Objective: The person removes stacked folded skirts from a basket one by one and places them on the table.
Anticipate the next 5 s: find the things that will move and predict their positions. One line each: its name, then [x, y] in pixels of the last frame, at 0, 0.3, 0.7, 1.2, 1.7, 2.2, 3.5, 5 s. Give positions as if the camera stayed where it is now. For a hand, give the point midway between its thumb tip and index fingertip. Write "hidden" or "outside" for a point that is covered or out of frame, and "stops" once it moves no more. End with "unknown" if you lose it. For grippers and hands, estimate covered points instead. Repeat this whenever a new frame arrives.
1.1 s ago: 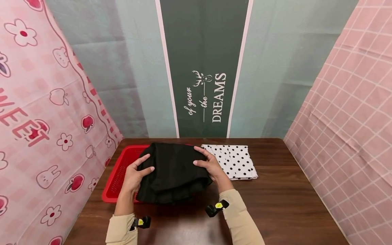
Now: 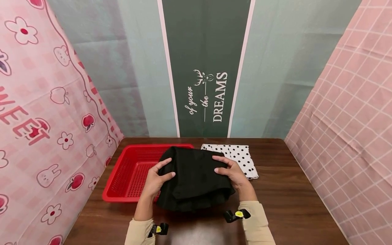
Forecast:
folded black skirt: [195, 178] [203, 180] [214, 184] [222, 187] [230, 193] [233, 200] stops
left hand: [175, 167] [182, 168] [194, 172] [204, 176] [214, 182] [219, 190] [213, 198] [214, 196]
right hand: [218, 165] [225, 167] [237, 172] [246, 177] [254, 183] [255, 188] [254, 192] [257, 192]

